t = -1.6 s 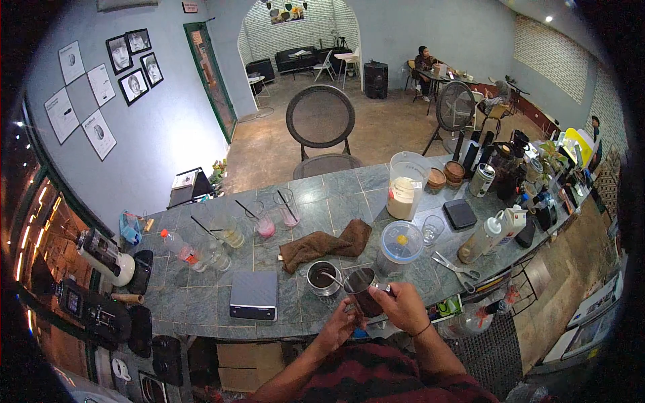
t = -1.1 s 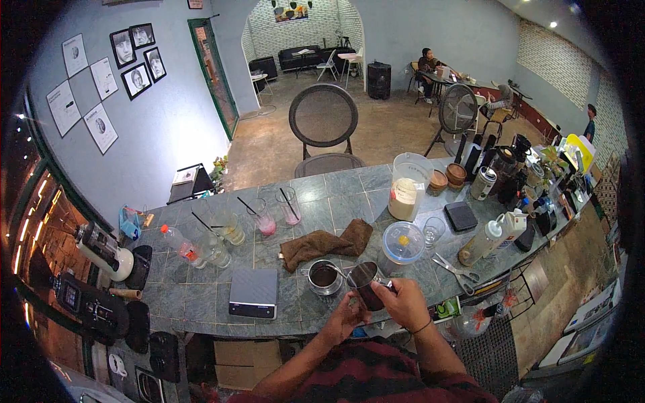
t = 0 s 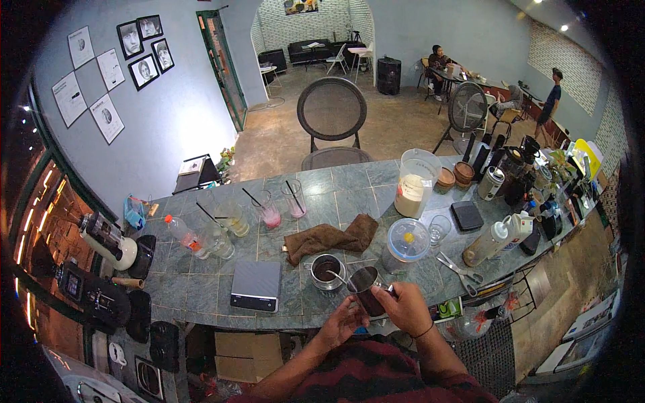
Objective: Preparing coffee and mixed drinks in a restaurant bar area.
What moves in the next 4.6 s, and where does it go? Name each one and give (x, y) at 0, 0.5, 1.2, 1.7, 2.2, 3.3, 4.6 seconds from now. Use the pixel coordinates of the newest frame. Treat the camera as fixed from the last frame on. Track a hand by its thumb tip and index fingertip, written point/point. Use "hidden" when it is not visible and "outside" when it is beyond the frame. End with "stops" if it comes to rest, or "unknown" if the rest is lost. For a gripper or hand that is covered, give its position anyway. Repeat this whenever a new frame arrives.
left hand: (346, 303)/(362, 298) (351, 302)/(365, 292) (348, 308)/(362, 300) (346, 300)/(359, 290) (355, 314)/(362, 299) (370, 324)/(363, 299) (372, 320)/(366, 300)

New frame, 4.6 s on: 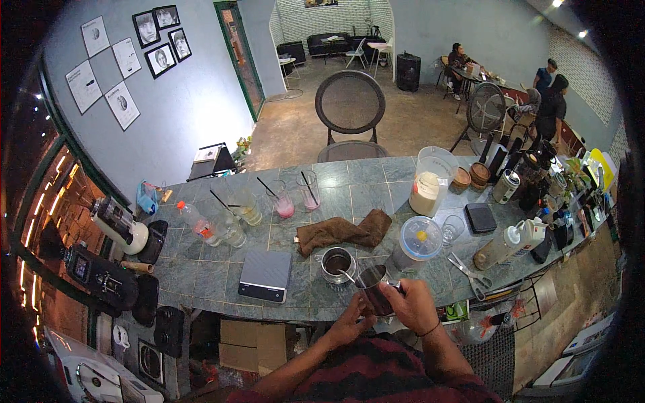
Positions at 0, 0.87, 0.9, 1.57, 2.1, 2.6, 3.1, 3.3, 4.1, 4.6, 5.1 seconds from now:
steel gooseneck kettle: (376, 287) (377, 294) (377, 294) (375, 277) (375, 293) (372, 280) (376, 289) (372, 284) (372, 296) (370, 306) (374, 303)
left hand: (378, 318)/(373, 297) (377, 322)/(375, 300) (378, 322)/(375, 302) (376, 304)/(372, 281) (376, 318)/(374, 298) (377, 310)/(374, 285) (380, 318)/(377, 295) (380, 313)/(376, 289) (378, 320)/(378, 301) (363, 314)/(372, 302) (365, 313)/(368, 295)
right hand: (384, 285)/(395, 297) (384, 293)/(395, 304) (385, 293)/(396, 305) (378, 279)/(388, 290) (382, 293)/(393, 305) (378, 282)/(388, 293) (380, 289)/(394, 299) (376, 289)/(390, 301) (378, 303)/(392, 312) (374, 329)/(381, 331) (375, 327)/(385, 331)

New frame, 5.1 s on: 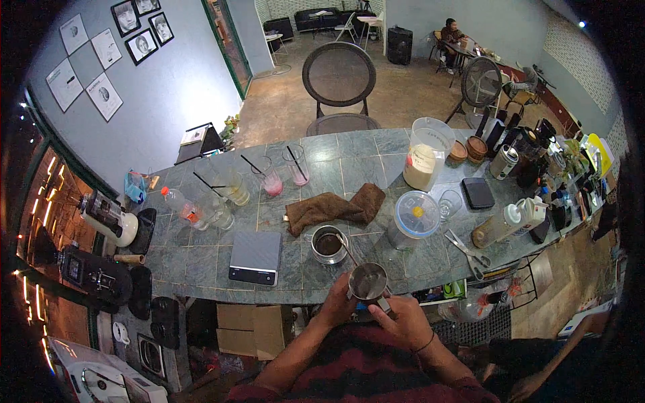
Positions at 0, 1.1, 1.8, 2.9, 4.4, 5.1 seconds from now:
steel gooseneck kettle: (369, 284) (362, 265) (357, 267) (364, 268) (351, 253) (357, 252)
left hand: (361, 293)/(363, 275) (372, 295)/(372, 277) (362, 289)/(360, 277) (360, 289)/(359, 273) (376, 284)/(369, 266) (374, 284)/(367, 259)
right hand: (372, 310)/(381, 314) (368, 279)/(384, 288) (364, 274)/(378, 284) (372, 284)/(380, 290) (350, 259)/(377, 259) (361, 256)/(381, 259)

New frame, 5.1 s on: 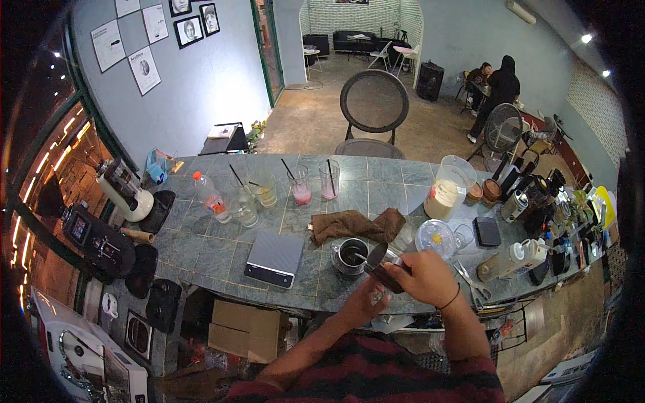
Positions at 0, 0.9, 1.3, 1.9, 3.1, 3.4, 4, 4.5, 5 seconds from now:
steel gooseneck kettle: (384, 265) (405, 282) (412, 280) (404, 286) (404, 283) (394, 283) (388, 278) (389, 269) (385, 266)
metal coffee dripper: (352, 255) (349, 254) (331, 242) (349, 257) stops
brown cloth: (356, 226) (356, 226) (356, 226) (356, 226) (356, 226) (356, 226) (357, 226) (352, 236) (352, 239)
left hand: (388, 299)/(384, 276) (358, 269)/(339, 240) (339, 259)/(318, 226) (355, 271)/(343, 242) (354, 273)/(339, 244) (354, 273)/(339, 243) (319, 240)/(315, 230) (324, 268)/(325, 257) (326, 285)/(323, 265)
right hand: (388, 268)/(404, 274) (418, 294)/(418, 308) (422, 299)/(419, 311) (411, 303)/(410, 312) (409, 299)/(408, 309) (401, 300)/(401, 310) (394, 293)/(394, 298) (395, 294)/(402, 283) (390, 290)/(391, 285)

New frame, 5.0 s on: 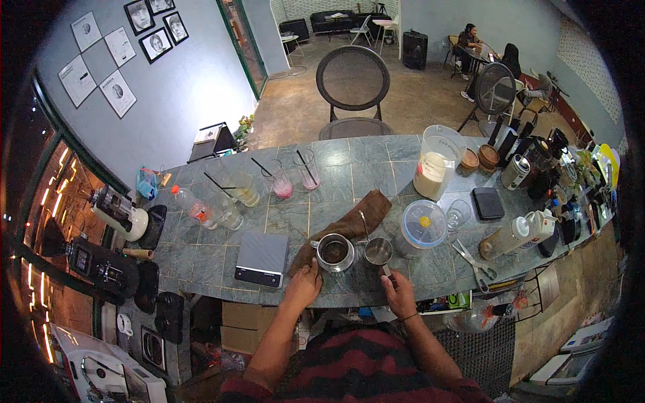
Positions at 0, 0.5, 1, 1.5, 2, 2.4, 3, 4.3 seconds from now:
left hand: (320, 278)/(314, 258) (320, 272)/(313, 251) (328, 272)/(325, 256) (330, 275)/(328, 260) (332, 278)/(330, 260) (328, 282)/(330, 265) (299, 320)/(304, 322) (343, 339)/(338, 336)
right hand: (385, 279)/(386, 273) (367, 285)/(384, 259) (332, 266)/(344, 230) (335, 265)/(351, 231) (335, 281)/(355, 256) (332, 315)/(339, 311) (369, 335)/(375, 332) (420, 332)/(420, 330)

